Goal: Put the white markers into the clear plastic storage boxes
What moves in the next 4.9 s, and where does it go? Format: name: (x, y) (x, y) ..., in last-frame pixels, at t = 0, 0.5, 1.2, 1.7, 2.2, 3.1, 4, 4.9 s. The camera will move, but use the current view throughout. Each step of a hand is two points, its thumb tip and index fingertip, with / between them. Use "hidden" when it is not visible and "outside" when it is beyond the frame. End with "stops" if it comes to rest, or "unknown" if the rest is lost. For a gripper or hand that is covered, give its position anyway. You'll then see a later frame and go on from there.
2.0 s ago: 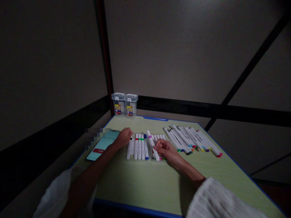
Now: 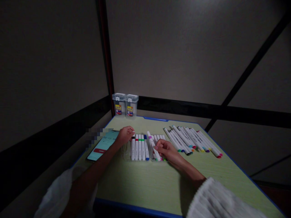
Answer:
white marker with pink band: (153, 146) (153, 146) (153, 146) (153, 146) (153, 146) (151, 146) (131, 143) (130, 146)
left hand: (134, 133)/(134, 133) (135, 139)/(132, 136) (135, 144)/(131, 140) (141, 134)/(141, 131) (146, 138)/(147, 131) (147, 135)/(143, 132) (132, 129)/(130, 128) unknown

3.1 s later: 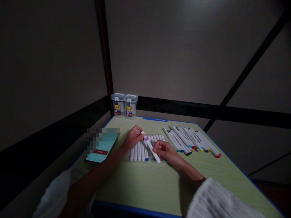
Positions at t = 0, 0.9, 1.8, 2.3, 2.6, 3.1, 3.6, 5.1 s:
white marker with pink band: (151, 147) (131, 144) (130, 147) stops
left hand: (146, 135)/(142, 133) (131, 130)/(129, 128) unknown
right hand: (152, 150)/(156, 151) (153, 148)/(156, 150) (153, 148)/(156, 150) (153, 148)/(156, 150) (153, 148)/(156, 150) (153, 148)/(156, 150) (153, 148)/(156, 150) (171, 143)/(172, 142)

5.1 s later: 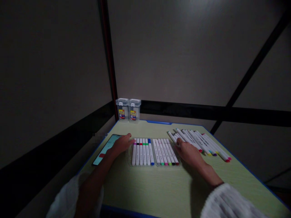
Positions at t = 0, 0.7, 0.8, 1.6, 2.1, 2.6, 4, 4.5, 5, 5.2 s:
white marker with pink band: (135, 151) (134, 146) (135, 145) hidden hidden hidden hidden hidden hidden hidden
flat clear plastic marker case: (153, 152) (153, 151) (153, 151) (156, 146) (159, 146) (158, 147) (160, 150) (170, 181) (159, 153) (161, 151)
left hand: (134, 140)/(132, 138) (132, 131)/(131, 131) (132, 130)/(131, 130) (141, 136)/(142, 126) (148, 140)/(148, 130) (152, 145)/(151, 134) (150, 143)/(151, 140) unknown
right hand: (177, 146)/(178, 145) (180, 148)/(178, 144) (179, 146)/(177, 143) (176, 137)/(172, 135) (173, 140)/(165, 134) (168, 151)/(160, 138) (174, 148)/(164, 136) (161, 158)/(158, 146) (166, 149)/(168, 141) (167, 146)/(171, 141)

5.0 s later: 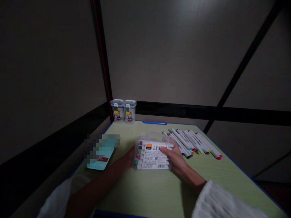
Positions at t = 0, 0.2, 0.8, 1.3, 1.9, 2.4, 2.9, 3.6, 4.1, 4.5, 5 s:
flat clear plastic marker case: (154, 154) (155, 151) (157, 151) (156, 152) (156, 152) (155, 150) (154, 149) (155, 151) (154, 152) (154, 149) (145, 137)
left hand: (144, 139)/(150, 141) (138, 130)/(148, 135) (148, 145)/(145, 136) (147, 145)/(145, 139) (147, 145)/(145, 140) (145, 142)/(142, 137) (145, 142)/(142, 137) (145, 143)/(142, 138) (145, 143)/(142, 138) (144, 141)/(141, 136) (138, 137)/(132, 132)
right hand: (160, 150)/(163, 141) (161, 146)/(166, 141) (161, 146)/(167, 139) (160, 146)/(166, 140) (160, 146)/(165, 140) (164, 143)/(167, 135) (165, 144)/(168, 136) (165, 144)/(167, 139) (164, 145)/(167, 141) (164, 142)/(167, 134) (144, 171)/(149, 145)

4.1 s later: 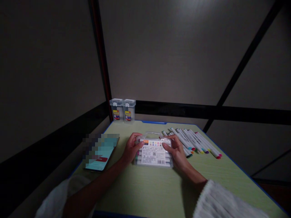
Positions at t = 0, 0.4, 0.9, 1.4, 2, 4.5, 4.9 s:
flat clear plastic marker case: (154, 151) (153, 149) (145, 136) (157, 137) (152, 141) hidden (114, 128)
left hand: (144, 143)/(141, 137) (143, 140)/(140, 135) (137, 137)/(131, 131) (152, 159)/(152, 144) (147, 149)/(152, 133) unknown
right hand: (163, 144)/(167, 140) (163, 141)/(167, 133) (143, 170)/(148, 145) (149, 166)/(159, 139) (160, 143)/(158, 136) (154, 146)/(154, 142) (153, 146)/(153, 142)

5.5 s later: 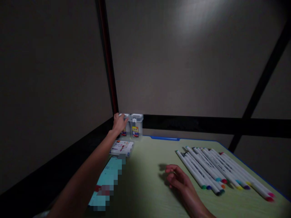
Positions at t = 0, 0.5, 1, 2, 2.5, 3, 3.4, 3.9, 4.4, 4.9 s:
tall clear plastic box with yellow label: (124, 126) (124, 126) (122, 125) (133, 130) (165, 161) (166, 157) (168, 157) (187, 164) (193, 193) (193, 195)
left hand: (128, 119)/(125, 116) (128, 118)/(122, 116) (127, 117)/(121, 113) (126, 121)/(122, 111) (145, 138)/(145, 131) (175, 176)/(147, 146) (176, 183)/(154, 150) (179, 193)/(166, 159) (186, 212)/(192, 189) (192, 214)/(192, 190)
right hand: (168, 177)/(167, 169) (168, 178)/(167, 169) (168, 178)/(168, 170) (168, 178)/(169, 169) (179, 171)/(172, 161) (180, 173)/(172, 163) (177, 173)/(168, 162) (200, 162)/(207, 146) (200, 161)/(194, 153) (197, 164)/(197, 145)

